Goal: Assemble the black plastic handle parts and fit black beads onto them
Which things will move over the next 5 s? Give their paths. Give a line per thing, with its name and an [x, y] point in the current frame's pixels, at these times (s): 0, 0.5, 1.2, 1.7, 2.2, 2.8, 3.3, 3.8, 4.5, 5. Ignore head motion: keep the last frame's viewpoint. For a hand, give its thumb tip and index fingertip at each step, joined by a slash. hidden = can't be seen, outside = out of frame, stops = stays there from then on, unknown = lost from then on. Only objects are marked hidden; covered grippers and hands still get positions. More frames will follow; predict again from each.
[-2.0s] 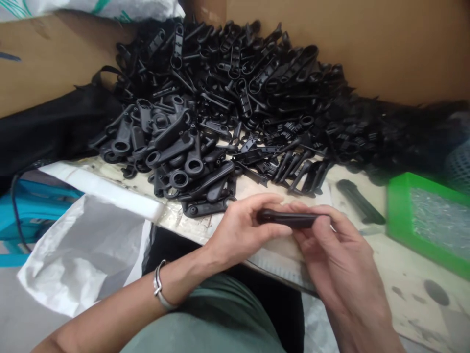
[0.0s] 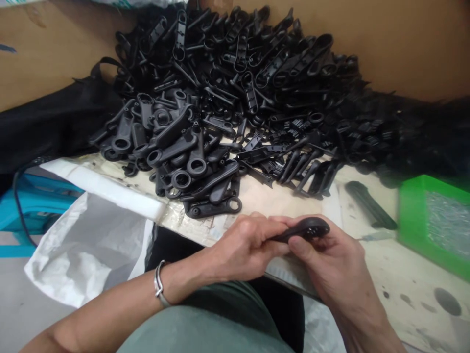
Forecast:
black plastic handle body with ring end: [297, 231] [304, 223] [303, 235] [304, 237] [296, 222] [311, 233] [316, 243] [302, 238] [284, 258] [268, 239]
left hand: [298, 246]/[314, 243] [297, 239]/[316, 239] [299, 253]/[305, 251] [296, 254]/[311, 253] [296, 237]/[303, 222] [322, 242]/[313, 225] [325, 243]/[332, 242] [316, 246]/[321, 233] [300, 247]/[310, 253] [274, 230]/[290, 226]
right hand: [285, 234]/[287, 220] [296, 223]/[298, 198] [290, 236]/[292, 226] [285, 238]/[290, 231] [287, 220]/[296, 210] [425, 316]/[428, 283] unknown

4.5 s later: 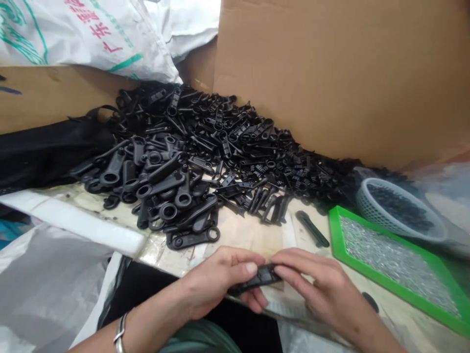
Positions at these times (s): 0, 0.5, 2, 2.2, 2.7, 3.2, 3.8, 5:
black plastic handle body with ring end: [256, 278] [242, 262] [233, 240] [236, 241] [237, 238] [247, 253] [250, 234] [260, 245]
black plastic handle cover: hidden hidden [249, 242] [250, 238] [243, 235] [250, 249] [252, 227] [263, 242]
left hand: [264, 265]/[274, 271] [246, 251]/[258, 249] [236, 233]/[238, 216] [238, 233]/[239, 214] [240, 245]/[243, 221] [257, 260]/[261, 261] [258, 230]/[269, 229] [248, 256]/[260, 254]
right hand: [281, 262]/[269, 263] [286, 182]/[291, 182] [248, 246]/[256, 251] [249, 245]/[258, 247] [240, 243]/[246, 244] [249, 243]/[250, 231] [252, 245]/[263, 227] [250, 245]/[252, 242]

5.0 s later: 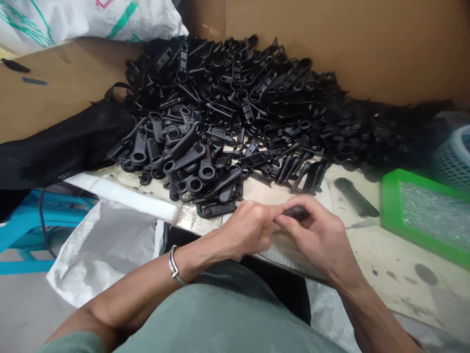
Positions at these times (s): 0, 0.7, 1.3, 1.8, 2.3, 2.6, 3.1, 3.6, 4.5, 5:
black plastic handle body with ring end: [291, 214] [289, 217] [212, 154] hidden hidden hidden hidden hidden hidden hidden
black plastic handle cover: [295, 211] [293, 213] [217, 150] hidden hidden hidden hidden hidden hidden hidden
black plastic handle body with ring end: [355, 197] [355, 197] [355, 197] [299, 219] [251, 217] [254, 212] [265, 204] [271, 200] [271, 211] [271, 210]
black plastic handle cover: hidden hidden hidden hidden [259, 175] [287, 198] [288, 204] [275, 199] [275, 209] [275, 207]
left hand: [277, 224]/[291, 222] [288, 229]/[291, 234] [214, 170]/[224, 150] [254, 187]/[257, 184] [255, 209]/[265, 214] [257, 208]/[270, 204] [273, 211]/[278, 188] [269, 206]/[281, 185] [277, 220]/[288, 200] [280, 219]/[290, 203]
right hand: [280, 214]/[282, 212] [282, 217]/[284, 211] [363, 204]/[364, 197] [313, 237]/[305, 228] [268, 185]/[262, 188] [293, 200]/[290, 195] [282, 209]/[287, 201] [272, 205]/[279, 198] [278, 199]/[275, 185] [275, 200]/[274, 192]

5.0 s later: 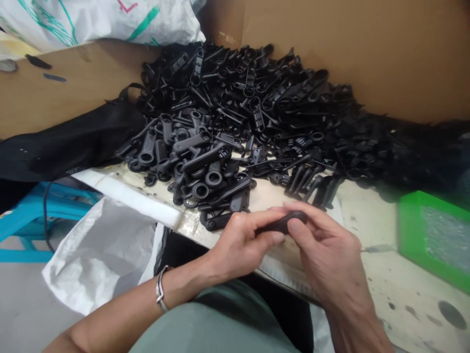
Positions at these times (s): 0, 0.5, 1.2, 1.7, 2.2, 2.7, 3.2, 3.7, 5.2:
black plastic handle body with ring end: [279, 226] [282, 227] [289, 232] [288, 217] [314, 238] [305, 243] [309, 238] [201, 144] hidden
black plastic handle cover: [283, 223] [286, 225] [294, 229] [292, 210] [318, 235] [308, 240] [313, 236] [206, 143] hidden
left hand: [289, 237]/[301, 219] [287, 238]/[305, 220] [294, 239]/[305, 228] [309, 218]/[306, 208] [304, 241]/[313, 224] [299, 249]/[320, 242] [304, 245]/[320, 240] [201, 168]/[217, 150] [273, 196]/[273, 202]
right hand: [284, 215]/[283, 206] [283, 224]/[288, 210] [288, 225]/[294, 212] [318, 215]/[308, 200] [317, 240]/[310, 230] [297, 239]/[297, 234] [308, 238]/[312, 217] [317, 199]/[324, 193] [314, 219]/[313, 213]

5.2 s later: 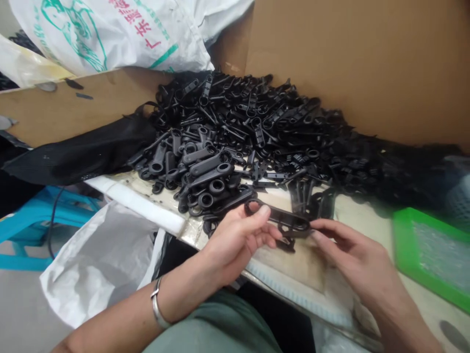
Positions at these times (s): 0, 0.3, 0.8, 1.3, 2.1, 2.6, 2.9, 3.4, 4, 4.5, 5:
black plastic handle body with ring end: [278, 215] [283, 213] [292, 212] [302, 219] [290, 227] [297, 230] [295, 229] [300, 227] [293, 226] [286, 223] [188, 144]
black plastic handle cover: hidden [324, 228] [320, 228] [318, 230] [299, 224] [303, 229] [300, 227] [305, 225] [298, 223] [290, 220] [193, 143]
left hand: [274, 206]/[275, 212] [281, 212]/[277, 202] [275, 200]/[290, 200] [306, 235]/[306, 214] [301, 234]/[308, 219] [311, 239]/[316, 220] [304, 234]/[308, 228] [311, 238]/[317, 222] [298, 230]/[307, 226] [288, 231]/[286, 230] [186, 149]/[194, 143]
right hand: [313, 231]/[312, 225] [329, 244]/[320, 224] [314, 240]/[303, 229] [310, 235]/[299, 230] [297, 229]/[287, 244] [318, 213]/[311, 203] [317, 212]/[309, 203] [315, 211]/[311, 205] [303, 223]/[308, 211] unknown

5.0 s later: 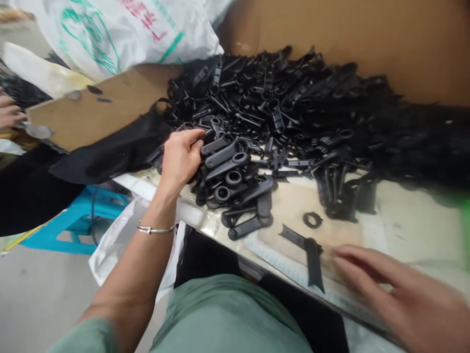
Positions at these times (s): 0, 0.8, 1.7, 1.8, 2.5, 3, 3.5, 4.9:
black plastic handle cover: [314, 266] hidden [405, 258] [385, 248] [338, 218] [355, 225] [350, 226] [364, 244]
black plastic handle body with ring end: hidden [335, 159] [340, 225] [333, 226] [332, 224] [347, 230] [342, 229] [356, 248]
left hand: [199, 141]/[207, 134] [314, 185]/[314, 198] [355, 208]/[350, 221] [354, 214]/[351, 230] [355, 227]/[360, 228] [344, 232]/[358, 241] [343, 243]/[362, 243] [339, 257]/[371, 252]

